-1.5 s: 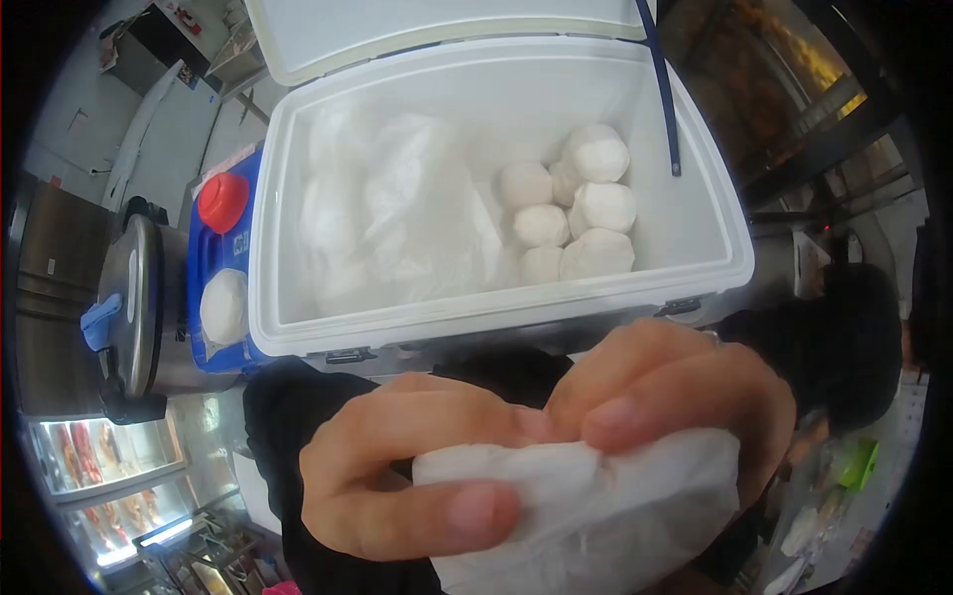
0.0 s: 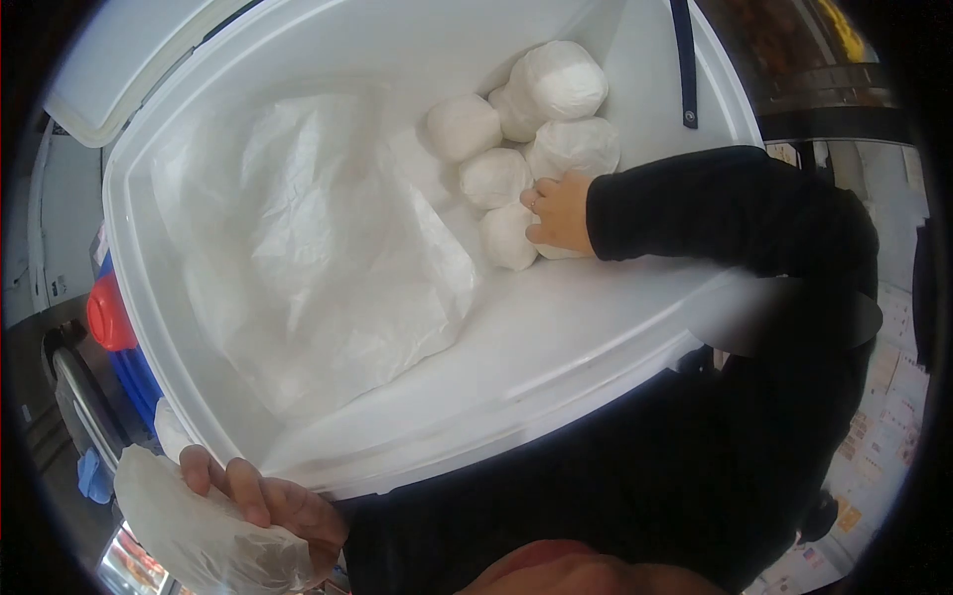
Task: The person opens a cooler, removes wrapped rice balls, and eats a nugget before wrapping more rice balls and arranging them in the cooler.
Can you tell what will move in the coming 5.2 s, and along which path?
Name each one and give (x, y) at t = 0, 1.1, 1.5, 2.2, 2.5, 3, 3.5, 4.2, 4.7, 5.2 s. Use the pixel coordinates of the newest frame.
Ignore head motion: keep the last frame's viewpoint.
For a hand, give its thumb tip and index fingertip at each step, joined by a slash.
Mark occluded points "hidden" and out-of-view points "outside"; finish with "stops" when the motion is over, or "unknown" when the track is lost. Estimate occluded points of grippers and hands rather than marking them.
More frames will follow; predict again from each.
paper-wrapped rice ball: (209, 533) (242, 496) outside (112, 510) (130, 403) (136, 396) stops
paper-wrapped rice ball: (563, 226) (519, 101) (487, 165) (598, 497) outside outside outside (199, 476) (214, 507) (214, 478)
paper-wrapped rice ball: (561, 80) (561, 80) (561, 80) (561, 80) (561, 80) (561, 80) (561, 80) (544, 96) (565, 87) (623, 176)
left hand: outside/(185, 462) (268, 589)/(198, 494) outside (121, 526)/(101, 518) (116, 414)/(112, 396) (130, 441)/(99, 445) outside (248, 569)/(195, 500) (268, 574)/(215, 527) (263, 558)/(200, 518)
right hand: (581, 240)/(551, 228) (521, 88)/(491, 78) (502, 92)/(450, 96) (723, 527)/(589, 247) outside outside/(624, 478) outside (548, 89)/(510, 89) (566, 86)/(551, 83) (702, 280)/(635, 134)

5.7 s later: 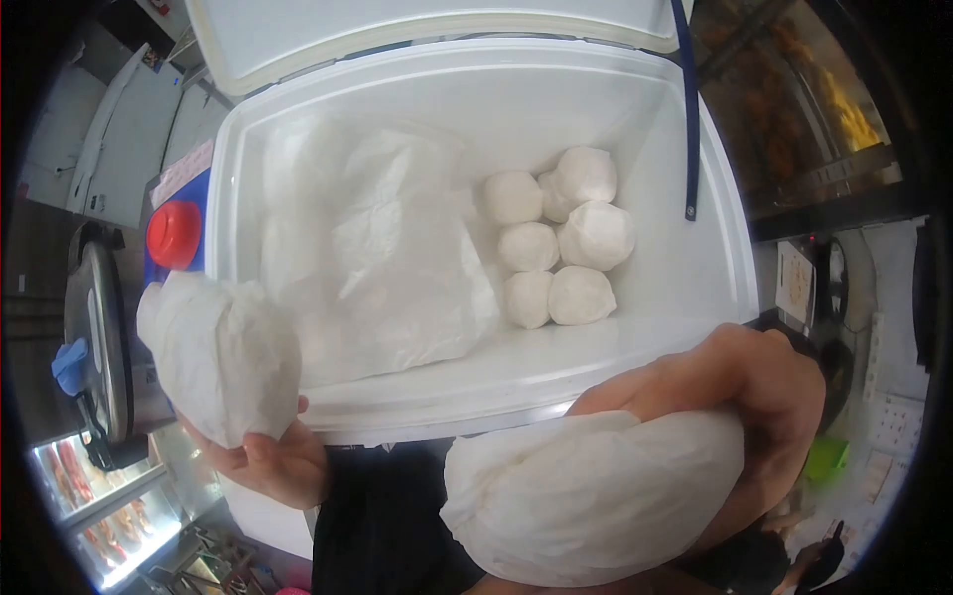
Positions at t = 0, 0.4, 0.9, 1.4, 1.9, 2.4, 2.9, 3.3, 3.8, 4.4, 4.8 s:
paper-wrapped rice ball: (159, 313) (159, 313) (159, 313) (159, 313) (159, 313) (159, 313) (153, 317) (188, 458) (233, 434) stops
paper-wrapped rice ball: (193, 357) (193, 357) (193, 357) (196, 364) (200, 489) (235, 453) (261, 428) stops
paper-wrapped rice ball: (223, 357) (251, 351) (205, 546) (256, 501) (250, 492) (248, 493) (247, 495) (245, 494) hidden hidden hidden
paper-wrapped rice ball: (593, 495) (468, 329) (245, 528) (252, 479) (257, 464) (257, 461) (256, 463) (257, 465) hidden hidden hidden
left hand: (243, 433)/(180, 366) (302, 427)/(184, 348) outside/(208, 534) (251, 489)/(244, 498) (257, 468)/(246, 483) (253, 473)/(243, 491) (257, 466)/(241, 492) (256, 473)/(244, 495) (257, 472)/(244, 491) (320, 399)/(309, 252) (611, 205)/(595, 208)
right hand: (631, 553)/(643, 413) (491, 494)/(463, 245) (239, 586)/(218, 522) (211, 409)/(158, 359) (220, 514)/(193, 484) (235, 462)/(206, 448) (156, 340)/(141, 305) (201, 468)/(175, 456) (266, 508)/(243, 495) (746, 489)/(759, 463) (755, 484)/(770, 459)

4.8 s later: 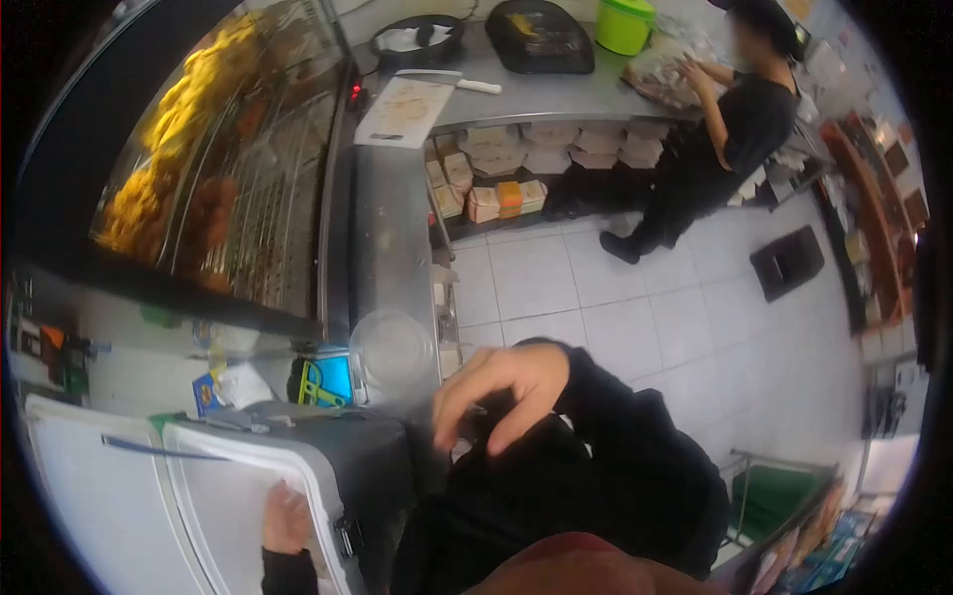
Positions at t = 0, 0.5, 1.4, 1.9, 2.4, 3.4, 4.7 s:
paper-wrapped rice ball: hidden hidden (526, 233) (695, 145) (736, 225) outside hidden
left hand: (274, 484)/(284, 480) (283, 479)/(299, 472) (549, 239)/(491, 205) (700, 143)/(679, 121) (727, 224)/(680, 187) outside outside
right hand: (487, 449)/(442, 436) (502, 437)/(469, 417) (627, 212)/(597, 158) (712, 157)/(707, 130) (742, 206)/(699, 148) outside/(195, 577) outside

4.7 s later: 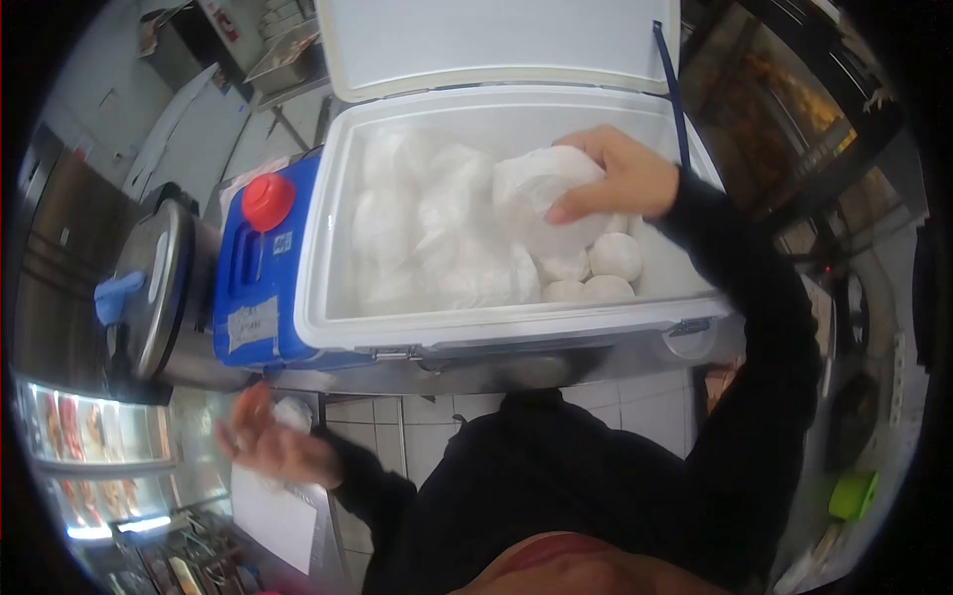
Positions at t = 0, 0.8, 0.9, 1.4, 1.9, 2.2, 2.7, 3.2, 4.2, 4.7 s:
paper-wrapped rice ball: (548, 201) (588, 470) (534, 360) (370, 229) (380, 229) (380, 229) (378, 230) (389, 229) (408, 225) (439, 226)
paper-wrapped rice ball: hidden (601, 265) (597, 240) (594, 220) (583, 172) (589, 191) (699, 391) (689, 444) (667, 221) (651, 233)
left hand: (288, 434)/(225, 411) (475, 544)/(366, 372) (507, 428)/(369, 278) (341, 267)/(338, 229) (352, 266)/(351, 223) (352, 262)/(352, 217) (363, 263)/(348, 224) (376, 259)/(346, 215) (409, 257)/(358, 202) (446, 255)/(372, 195)
right hand: (558, 221)/(545, 189) (676, 538)/(551, 422) (637, 410)/(529, 304) (586, 218)/(578, 213) (597, 190)/(585, 170) (602, 218)/(590, 185) (753, 509)/(668, 356) (730, 507)/(659, 370) (692, 260)/(705, 171) (661, 277)/(690, 180)

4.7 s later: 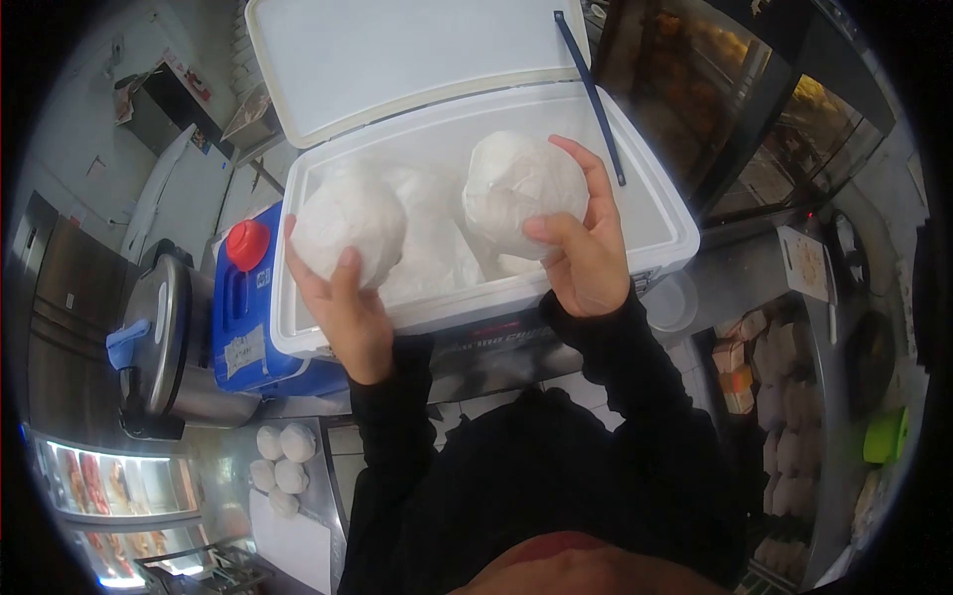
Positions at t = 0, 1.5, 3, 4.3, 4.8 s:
paper-wrapped rice ball: (348, 231) (302, 328) (374, 439) (326, 443) (352, 492)
paper-wrapped rice ball: (524, 195) (412, 220) (511, 520) (453, 527) (471, 568)
left hand: (349, 250)/(301, 217) (466, 271)/(394, 207) (483, 475)/(405, 350) (484, 505)/(419, 338) (516, 566)/(449, 374)
right hand: (528, 228)/(556, 138) (483, 210)/(495, 202) outside/(596, 590) outside outside

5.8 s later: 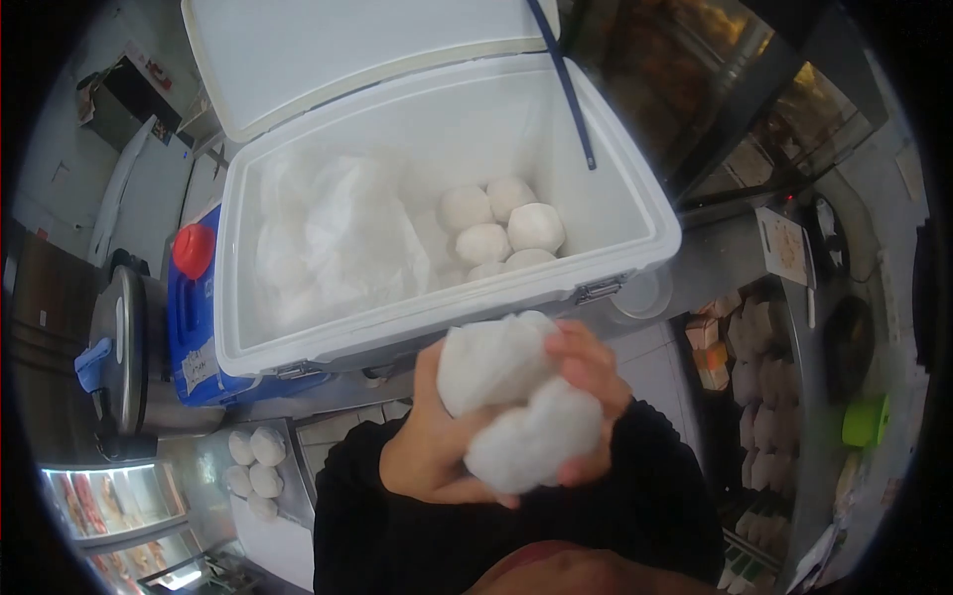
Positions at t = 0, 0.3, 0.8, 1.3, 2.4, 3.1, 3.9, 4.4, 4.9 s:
paper-wrapped rice ball: (491, 361) (416, 298) (431, 132) (515, 193) stops
paper-wrapped rice ball: (536, 436) (742, 245) (727, 201) (730, 215) (737, 225) (734, 221) (737, 226) (734, 223) (728, 211)
left hand: (520, 503)/(531, 405) (409, 383)/(420, 348) (433, 122)/(403, 104) (511, 213)/(497, 189) (552, 252)/(545, 261) (544, 273)/(527, 262) (510, 300)/(487, 304) (488, 261)/(475, 267) (466, 213)/(435, 210)
right hand: (510, 479)/(579, 456) (712, 300)/(780, 218) (700, 233)/(770, 182) (730, 283)/(761, 177) (734, 277)/(764, 192) (726, 265)/(763, 194) (737, 268)/(761, 200) (735, 260)/(764, 202) (725, 234)/(759, 188)

